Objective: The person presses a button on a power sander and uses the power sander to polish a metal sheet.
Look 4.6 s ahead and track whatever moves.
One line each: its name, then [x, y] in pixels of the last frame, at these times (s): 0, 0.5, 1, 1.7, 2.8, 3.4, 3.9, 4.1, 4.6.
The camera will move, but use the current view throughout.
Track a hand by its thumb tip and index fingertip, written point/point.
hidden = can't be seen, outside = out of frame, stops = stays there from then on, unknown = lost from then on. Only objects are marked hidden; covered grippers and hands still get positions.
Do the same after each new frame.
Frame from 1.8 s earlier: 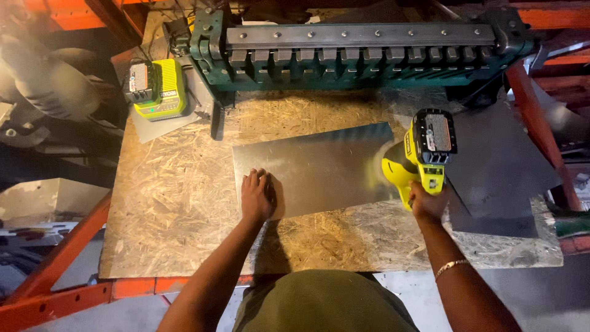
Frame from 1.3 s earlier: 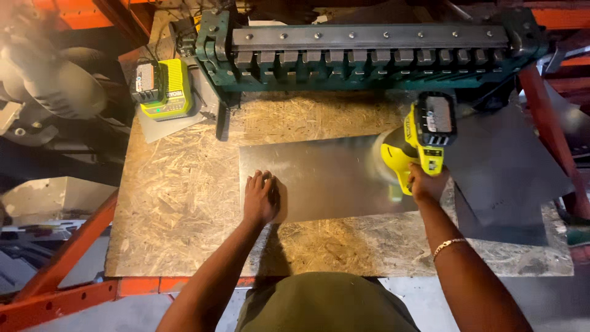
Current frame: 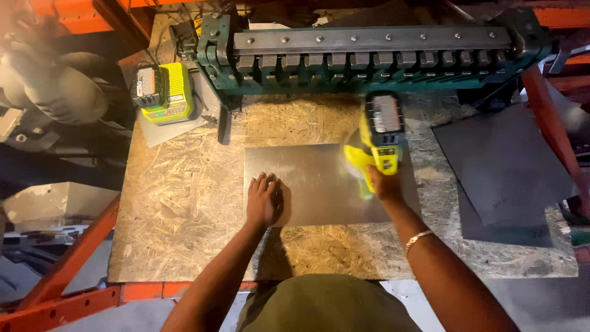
yellow-green cordless power sander: [376, 143] [316, 140] [335, 141] [402, 146] [392, 152] [318, 154] [316, 156] [328, 160] [407, 155]
left hand: [281, 195]/[279, 181] [279, 201]/[277, 184] [276, 194]/[275, 184] [278, 197]/[277, 183] [281, 195]/[278, 183] [280, 192]/[268, 176] [278, 189]/[268, 175] [278, 189]/[270, 180] [277, 190]/[271, 180]
right hand: [369, 166]/[380, 166] [313, 169]/[322, 167] [332, 169]/[340, 168] [393, 171]/[402, 176] [381, 175]/[391, 178] [311, 186]/[328, 181] [317, 186]/[327, 187] [328, 189]/[337, 189] [394, 185]/[401, 186]

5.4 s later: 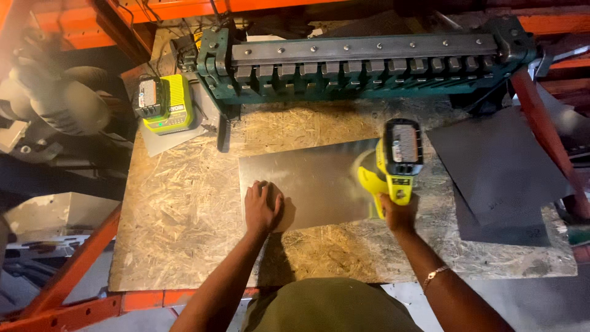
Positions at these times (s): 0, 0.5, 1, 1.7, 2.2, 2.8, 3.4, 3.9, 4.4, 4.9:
yellow-green cordless power sander: [393, 167] [345, 162] [309, 173] [392, 169] [426, 178] [423, 181] [360, 192] [340, 188] [301, 199] [365, 187]
left hand: [280, 196]/[270, 185] [280, 194]/[270, 185] [272, 190]/[263, 178] [272, 194]/[266, 185] [273, 195]/[267, 184] [274, 195]/[268, 185] [273, 191]/[267, 185] [272, 189]/[267, 184] [265, 189]/[260, 177] [275, 189]/[265, 178]
right hand: [378, 196]/[390, 196] [339, 192]/[346, 192] [308, 207]/[315, 199] [388, 194]/[394, 197] [417, 207]/[422, 212] [409, 208]/[416, 214] [358, 225]/[365, 227] [341, 221]/[347, 222] [315, 232]/[320, 223] [363, 218]/[368, 216]

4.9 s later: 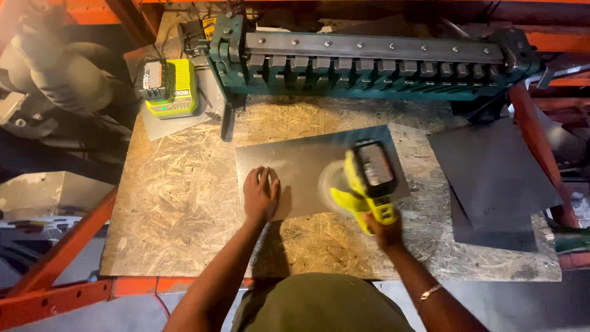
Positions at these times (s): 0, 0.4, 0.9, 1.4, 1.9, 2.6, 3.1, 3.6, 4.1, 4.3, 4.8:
yellow-green cordless power sander: [367, 184] [419, 180] [425, 158] [424, 148] [360, 146] [302, 149] [341, 150] [398, 148] [428, 159] [429, 159] [357, 156]
left hand: [279, 181]/[269, 169] [285, 186]/[269, 167] [290, 193]/[277, 169] [290, 195]/[280, 171] [289, 198]/[281, 173] [287, 200]/[267, 173] [284, 196]/[268, 175] [285, 197]/[270, 176] stops
right hand: [363, 215]/[368, 213] [409, 206]/[415, 212] [412, 184]/[419, 190] [409, 167]/[420, 170] [356, 174]/[362, 173] [303, 177]/[312, 178] [342, 177]/[349, 178] [390, 171]/[396, 177] [410, 180]/[415, 187] [411, 178]/[417, 185] [349, 181]/[362, 179]

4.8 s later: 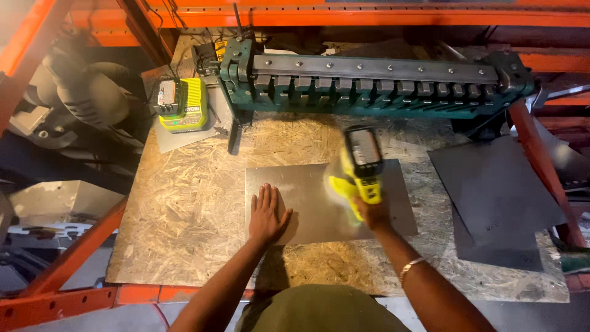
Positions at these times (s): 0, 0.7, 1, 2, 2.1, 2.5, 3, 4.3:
yellow-green cordless power sander: [359, 171] [308, 174] [312, 180] [428, 179] [430, 181] [427, 189] [420, 183] [306, 185]
left hand: [292, 210]/[275, 188] [289, 208]/[266, 184] [289, 207]/[270, 185] [286, 205]/[275, 192] [285, 205]/[275, 191] [286, 208]/[275, 192] [286, 209]/[273, 192] [266, 201]/[260, 185]
right hand: [351, 195]/[364, 193] [308, 203]/[317, 204] [315, 209]/[324, 203] [418, 207]/[425, 207] [420, 208]/[424, 212] [421, 217]/[426, 227] [411, 208]/[415, 217] [309, 217]/[317, 214]

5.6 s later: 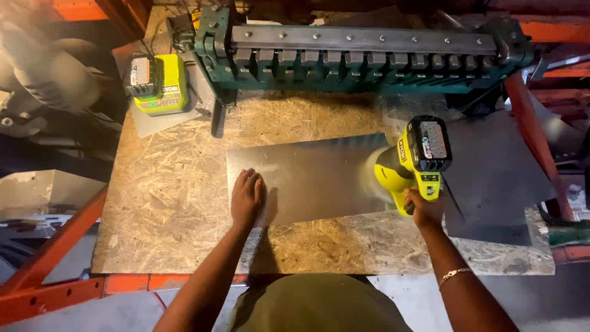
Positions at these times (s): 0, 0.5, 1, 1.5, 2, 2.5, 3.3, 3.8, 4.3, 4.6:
yellow-green cordless power sander: [416, 164] [418, 183] [396, 185] [337, 192] [319, 184] [295, 203] [415, 180] [355, 171] [314, 155] [282, 152]
left hand: [262, 180]/[259, 173] [268, 184]/[261, 175] [266, 183]/[260, 174] [262, 180]/[261, 175] [258, 179]/[261, 174] [251, 179]/[255, 171] [275, 185]/[259, 166] [279, 186]/[262, 164] [331, 188]/[317, 175] [303, 182]/[293, 181]
right hand: [406, 190]/[411, 198] [407, 213]/[411, 217] [386, 218]/[392, 218] [341, 228]/[346, 222] [317, 221]/[323, 214] [310, 237]/[313, 224] [404, 209]/[407, 217] [348, 200]/[360, 196] [307, 198]/[314, 181] [308, 213]/[302, 188]

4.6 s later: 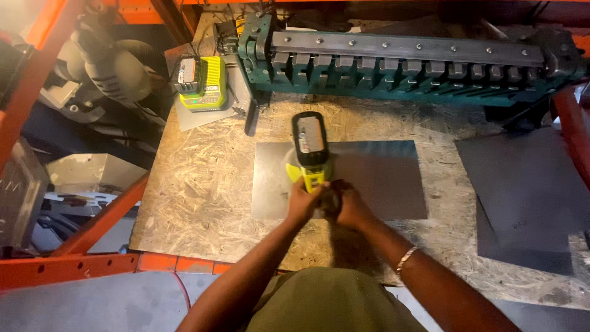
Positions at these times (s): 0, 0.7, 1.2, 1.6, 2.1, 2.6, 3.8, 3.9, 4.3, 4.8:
yellow-green cordless power sander: [310, 153] [318, 149] [299, 145] [279, 140] [274, 145] [318, 140] [258, 146] [265, 148] [303, 144] [291, 144]
left hand: [329, 183]/[318, 182] [324, 183]/[318, 185] [311, 173]/[303, 178] [296, 165]/[292, 171] [293, 168]/[287, 175] [330, 169]/[323, 176] [275, 167]/[271, 174] [279, 170]/[274, 175] [317, 172]/[309, 178] [304, 170]/[298, 179]
right hand: [330, 214]/[327, 189] [371, 196]/[383, 175] [375, 196]/[387, 175] [376, 196]/[386, 175] [374, 194]/[385, 174] [375, 196]/[383, 174] [372, 190]/[384, 172] stops

